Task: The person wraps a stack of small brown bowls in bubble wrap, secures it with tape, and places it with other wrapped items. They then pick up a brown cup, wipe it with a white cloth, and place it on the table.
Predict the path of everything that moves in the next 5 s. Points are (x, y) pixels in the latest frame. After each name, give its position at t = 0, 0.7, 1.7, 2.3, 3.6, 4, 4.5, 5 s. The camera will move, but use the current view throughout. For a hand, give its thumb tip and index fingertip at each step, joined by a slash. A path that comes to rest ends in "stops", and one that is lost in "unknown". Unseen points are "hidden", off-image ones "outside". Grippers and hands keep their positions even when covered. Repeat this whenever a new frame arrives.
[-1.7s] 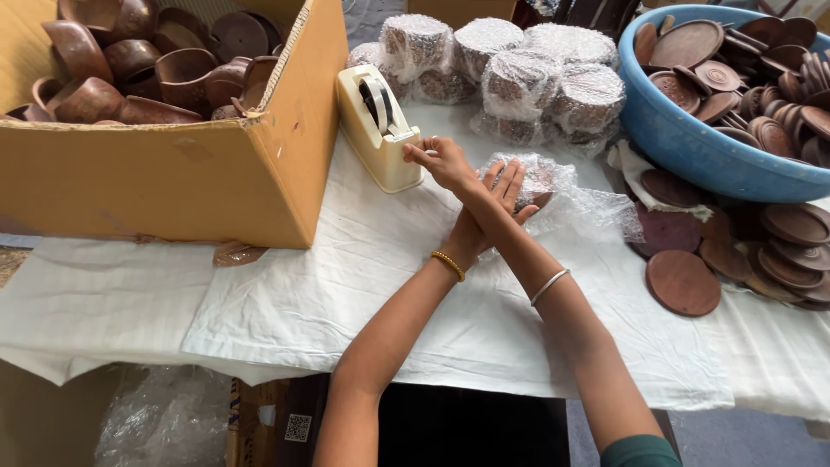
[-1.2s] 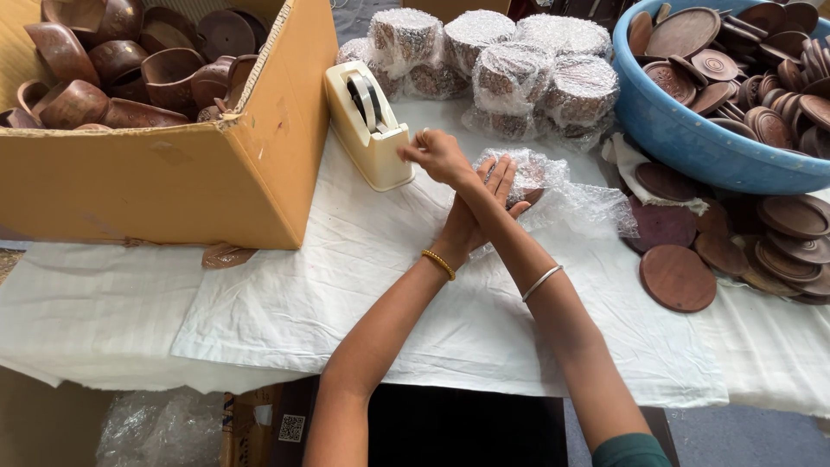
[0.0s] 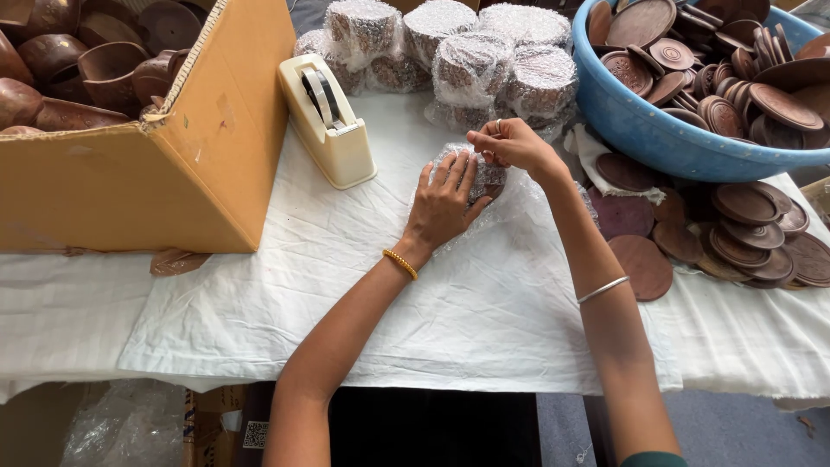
bubble wrap sheet around brown bowls: (477, 179) (477, 179) (499, 176) (498, 176) (476, 175) (472, 173) (472, 172) (478, 170)
short strip of clear tape: (472, 140) (485, 160) hidden hidden hidden hidden hidden hidden
short strip of clear tape: hidden hidden (349, 113) (347, 106) (471, 144) (474, 154) (477, 155) (483, 154)
left hand: (487, 199)/(471, 157) (489, 199)/(471, 158) (489, 197)/(473, 158) (497, 195)/(481, 156) (495, 195)/(474, 161) (491, 189)/(475, 166) (478, 182)/(477, 168) (491, 200)/(473, 150)
right hand: (470, 135)/(480, 152) (485, 162)/(521, 172) (351, 109)/(360, 106) (349, 103)/(363, 116) (469, 137)/(476, 155) (470, 149)/(493, 167) (473, 151)/(493, 170) (482, 151)/(493, 168)

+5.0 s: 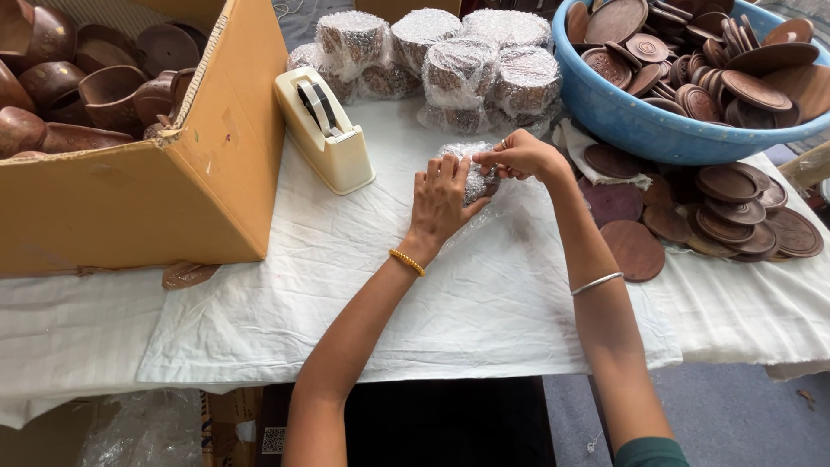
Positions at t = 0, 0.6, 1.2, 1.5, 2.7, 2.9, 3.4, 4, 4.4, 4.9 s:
bubble wrap sheet around brown bowls: (472, 176) (482, 179) (469, 176) (464, 175) (482, 179) (486, 184) (490, 182) (490, 182) (494, 179) (482, 181)
short strip of clear tape: (476, 161) (511, 140) (465, 146) (466, 156) (477, 144) (472, 147) (484, 151) (500, 140) (497, 119) (475, 154)
left hand: (487, 205)/(466, 157) (489, 206)/(466, 164) (487, 200)/(461, 166) (485, 200)/(459, 171) (478, 156)/(465, 154) (473, 155)/(469, 156) (482, 164)/(482, 169) (488, 155)/(473, 132) (486, 191)/(480, 158) (485, 188)/(474, 157)
right hand: (474, 158)/(486, 173) (506, 133)/(517, 149) (463, 140)/(469, 159) (464, 153)/(481, 162) (500, 162)/(484, 139) (500, 169)/(477, 145) (511, 157)/(499, 141) (503, 139)/(525, 119) (501, 117)/(503, 114) (480, 155)/(480, 149)

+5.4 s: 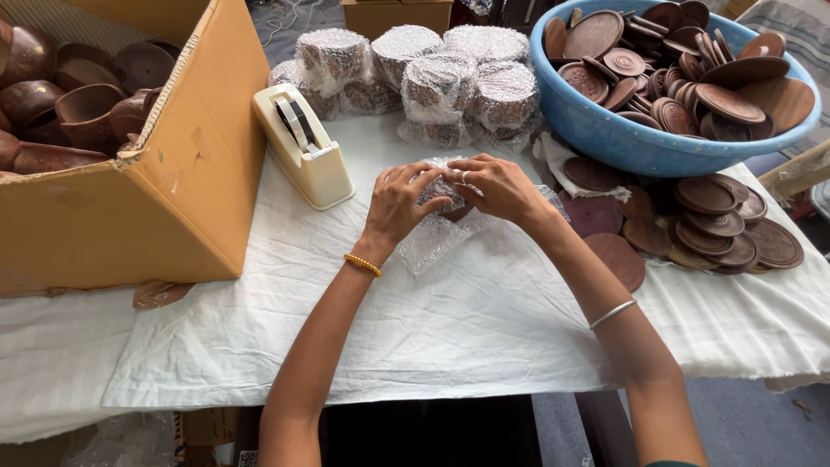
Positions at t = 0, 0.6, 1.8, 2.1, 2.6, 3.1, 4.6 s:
bubble wrap sheet around brown bowls: (446, 197) (443, 190) (456, 185) (459, 185) (450, 188) (439, 190) (448, 191)
left hand: (450, 203)/(436, 169) (434, 190)/(418, 147) (427, 195)/(447, 176) (427, 196)/(448, 177) (427, 190)/(437, 165) (449, 177)/(430, 144) (438, 183)/(438, 171)
right hand: (453, 188)/(443, 175) (477, 183)/(494, 156) (494, 186)/(469, 161) (465, 175)/(467, 147) (456, 186)/(457, 165) (451, 189)/(456, 171) (481, 152)/(462, 162)

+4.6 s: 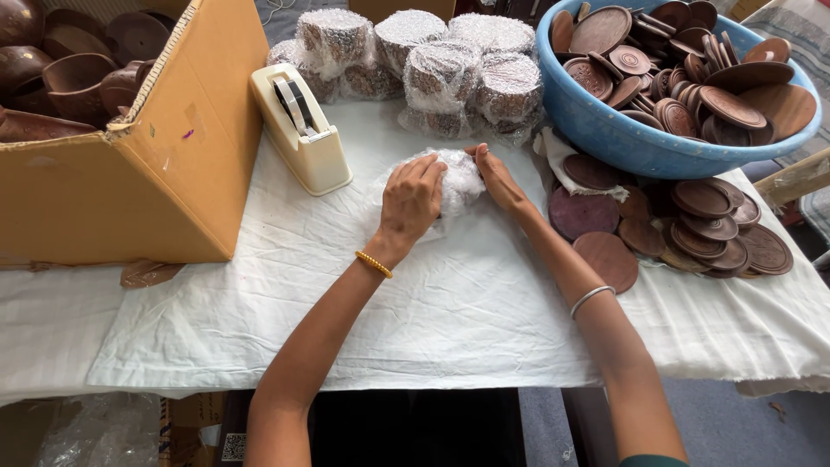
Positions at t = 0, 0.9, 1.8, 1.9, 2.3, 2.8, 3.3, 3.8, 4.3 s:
bubble wrap sheet around brown bowls: (449, 184) (417, 200) (438, 191) (436, 188) (435, 189) (431, 190) (421, 196) (424, 195) (428, 195)
strip of clear tape: hidden hidden hidden (316, 127) (339, 147) (346, 163) (424, 163) stops
left hand: (440, 175)/(440, 164) (437, 202)/(431, 159) (439, 201)/(437, 158) (439, 202)/(438, 157) (437, 203)/(436, 157) stops
right hand: (484, 146)/(464, 155) (410, 141)/(416, 136) (319, 93)/(323, 114) (325, 123)/(333, 140) (338, 151)/(352, 159) (346, 153)/(358, 163) (424, 156)/(438, 170) (428, 167)/(459, 171) (425, 171)/(430, 180)

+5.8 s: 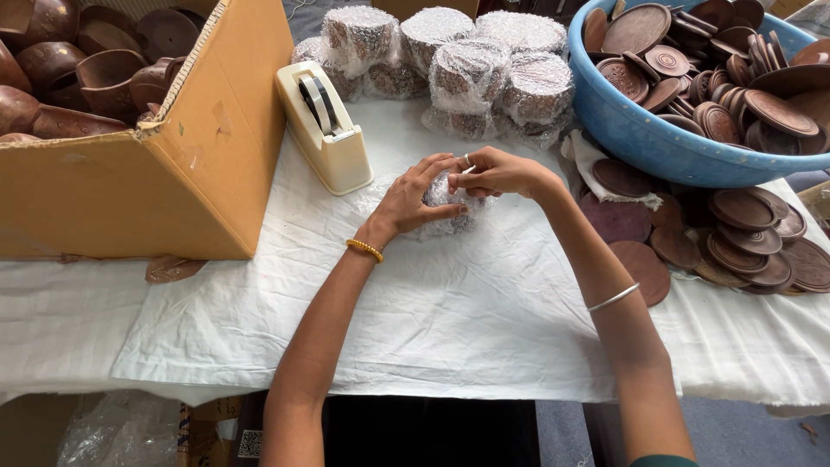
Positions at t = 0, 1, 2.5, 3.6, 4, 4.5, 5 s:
strip of clear tape: (464, 171) (449, 130) (447, 140) (452, 141) (455, 139) (454, 147) (440, 145)
left hand: (466, 214)/(457, 163) (451, 153)/(442, 131) (429, 146)/(432, 147) (433, 139)/(430, 136) (433, 141)/(440, 127) (437, 144)/(435, 145) (427, 136)/(428, 137)
right hand: (451, 179)/(445, 184) (493, 118)/(462, 127) (467, 145)/(463, 134) (470, 158)/(477, 142) (474, 143)/(477, 137) (470, 147)/(473, 138) (462, 170)/(457, 169)

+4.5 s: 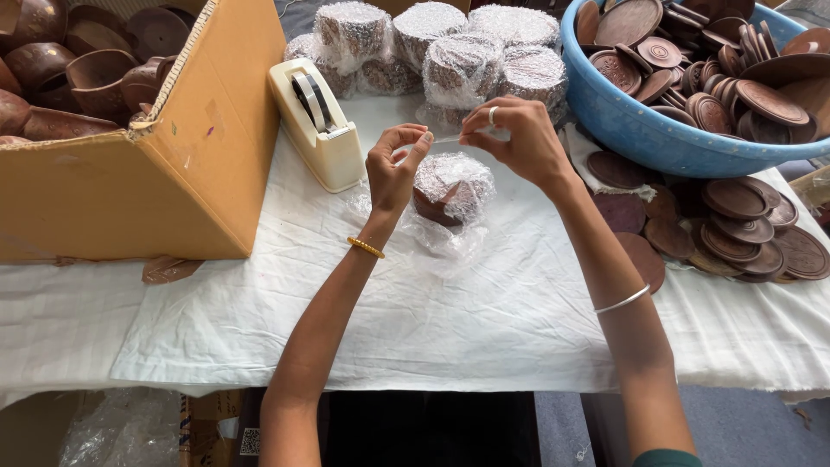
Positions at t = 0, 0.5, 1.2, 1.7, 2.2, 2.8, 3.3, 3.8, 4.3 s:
bubble wrap sheet around brown bowls: (451, 193) (451, 193) (451, 193) (439, 180) (432, 186) (420, 188) stops
strip of clear tape: (445, 139) (430, 137) (537, 70) (493, 94) (471, 158) (446, 163) (454, 150) (440, 178) (452, 139)
left hand: (428, 136)/(426, 137) (418, 128)/(419, 129) (480, 337)/(492, 209) (416, 174)/(409, 170) (412, 176)/(413, 162) (426, 164)/(411, 153) (429, 156)/(412, 153) (404, 143)/(378, 124) (443, 194)/(428, 165)
right hand: (461, 139)/(464, 129) (453, 163)/(448, 161) (532, 57)/(551, 66) (496, 83)/(518, 75) (470, 174)/(473, 133) (449, 178)/(440, 142) (447, 164)/(469, 128) (428, 191)/(448, 153) (449, 145)/(461, 142)

